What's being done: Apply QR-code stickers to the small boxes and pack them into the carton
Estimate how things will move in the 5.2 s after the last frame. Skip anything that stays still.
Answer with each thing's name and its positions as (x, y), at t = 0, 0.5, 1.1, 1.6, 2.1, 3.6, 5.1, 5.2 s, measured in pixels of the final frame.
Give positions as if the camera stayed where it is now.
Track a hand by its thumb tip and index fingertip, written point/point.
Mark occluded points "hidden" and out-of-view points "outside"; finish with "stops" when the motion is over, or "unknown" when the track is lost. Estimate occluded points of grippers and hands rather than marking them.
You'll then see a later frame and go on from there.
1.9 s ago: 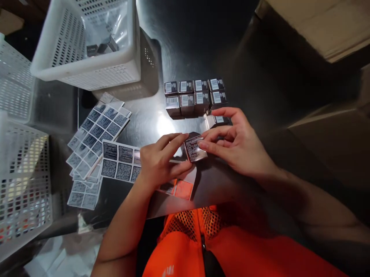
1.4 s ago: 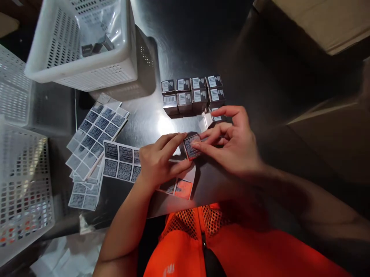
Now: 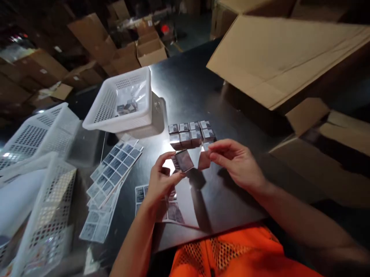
small dark box: (183, 161) (192, 169) (192, 169) (192, 169) (193, 176) (326, 135) hidden hidden
QR-code sticker: (204, 160) (196, 170) (195, 170) (196, 170) (196, 179) hidden hidden hidden
QR-code sticker: hidden hidden hidden hidden hidden hidden (181, 165) (191, 134)
left hand: (184, 173)/(174, 156) (191, 179)/(185, 161) (191, 180)/(186, 161) (190, 179)/(186, 162) (186, 179)/(186, 166) (178, 168)/(185, 175) (161, 159)/(165, 161) (165, 161)/(166, 163)
right hand: (205, 156)/(207, 147) (197, 163)/(204, 144) (197, 165)/(205, 146) (195, 165)/(206, 145) (196, 173)/(188, 148) (348, 122)/(339, 125) (193, 174)/(182, 167) (203, 157)/(190, 137)

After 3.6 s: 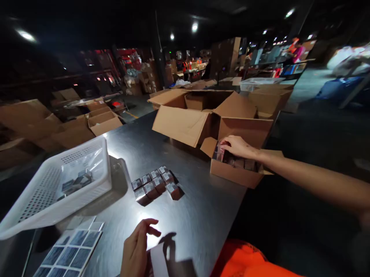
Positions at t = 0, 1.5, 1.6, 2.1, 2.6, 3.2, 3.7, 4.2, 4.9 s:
small dark box: (173, 190) (173, 190) (173, 190) (156, 201) (147, 219) (158, 223) (160, 223) (160, 223) (137, 221)
partly used sticker sheet: (155, 262) (155, 262) (155, 262) (155, 262) (155, 262) (155, 262) (155, 262) (155, 262) outside
QR-code sticker: hidden (147, 214) (150, 181) (153, 174) (148, 204) (154, 220) (154, 222) (155, 221) (134, 217)
left hand: (145, 217)/(155, 225) (127, 222)/(132, 223) (132, 222)/(135, 225) (147, 221)/(142, 212) (147, 229)/(131, 214) (160, 232)/(146, 217) (161, 233)/(147, 217) (161, 233)/(148, 216) (139, 221)/(128, 230)
right hand: (222, 144)/(221, 146) (159, 217)/(148, 214) (166, 197)/(150, 184) (155, 208)/(159, 174) (145, 213)/(149, 208) (153, 214)/(149, 194) (153, 215)/(153, 193) (153, 214)/(153, 194) (153, 258)/(142, 256)

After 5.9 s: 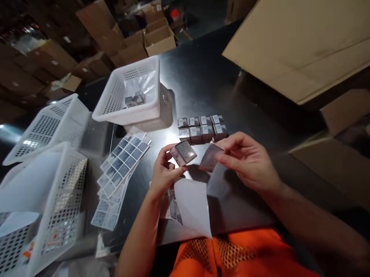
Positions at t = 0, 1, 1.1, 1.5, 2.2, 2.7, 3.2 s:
small dark box: (183, 153) (197, 171) (197, 170) (197, 170) (197, 170) (196, 173) (273, 172)
QR-code sticker: (211, 158) (199, 172) (199, 171) (199, 172) (199, 171) (198, 177) (274, 177)
left hand: (187, 166)/(177, 148) (194, 183)/(195, 159) (195, 182)/(195, 159) (196, 181)/(195, 159) (195, 182)/(195, 159) (197, 183)/(197, 161) (199, 186)/(189, 154)
right hand: (217, 156)/(223, 150) (204, 170)/(211, 144) (204, 170)/(211, 145) (203, 169)/(211, 145) (204, 169)/(212, 145) (202, 176)/(204, 149) (276, 179)/(264, 158)

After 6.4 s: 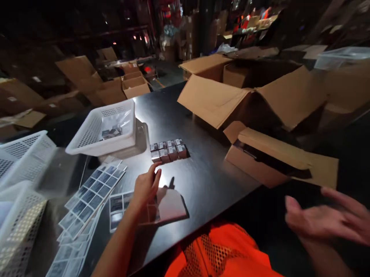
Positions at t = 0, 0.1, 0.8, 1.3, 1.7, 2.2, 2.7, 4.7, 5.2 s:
partly used sticker sheet: (150, 209) (150, 209) (150, 209) (150, 209) (142, 201) (156, 209) stops
small cardboard carton: (266, 158) (266, 158) (236, 147) (223, 138) stops
left hand: (159, 173)/(159, 168) (163, 174)/(164, 168) (164, 180)/(165, 173) (138, 171)/(139, 163) (135, 170)/(134, 170) (147, 173)/(149, 170) (150, 178)/(149, 171) (150, 179)/(149, 173) (150, 181)/(150, 175)

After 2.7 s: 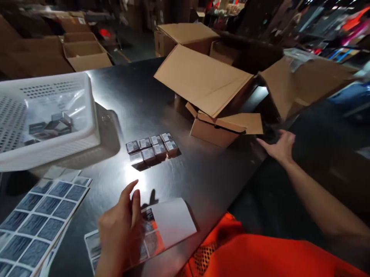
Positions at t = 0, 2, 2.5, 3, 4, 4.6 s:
right hand: (255, 139)/(273, 132) (257, 128)/(277, 123) (256, 133)/(281, 122) (262, 133)/(273, 127) stops

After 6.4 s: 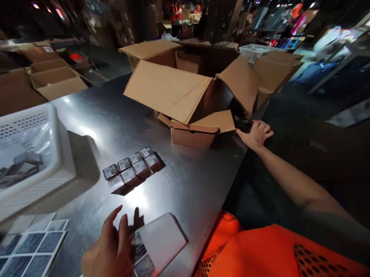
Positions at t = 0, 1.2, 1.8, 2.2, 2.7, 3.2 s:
partly used sticker sheet: (140, 251) (140, 251) (144, 234) (147, 239) (140, 258) (140, 258)
QR-code sticker: hidden hidden (129, 231) (139, 232) (138, 139) (135, 149)
left hand: (121, 223)/(116, 211) (117, 219)/(115, 209) (99, 222)/(98, 211) (115, 214)/(113, 207) (115, 215)/(116, 208) (131, 215)/(129, 208)
right hand: (236, 129)/(251, 122) (221, 139)/(236, 126) (133, 232)/(131, 222) (140, 230)/(141, 227) (151, 166)/(137, 148) (155, 183)/(142, 161)

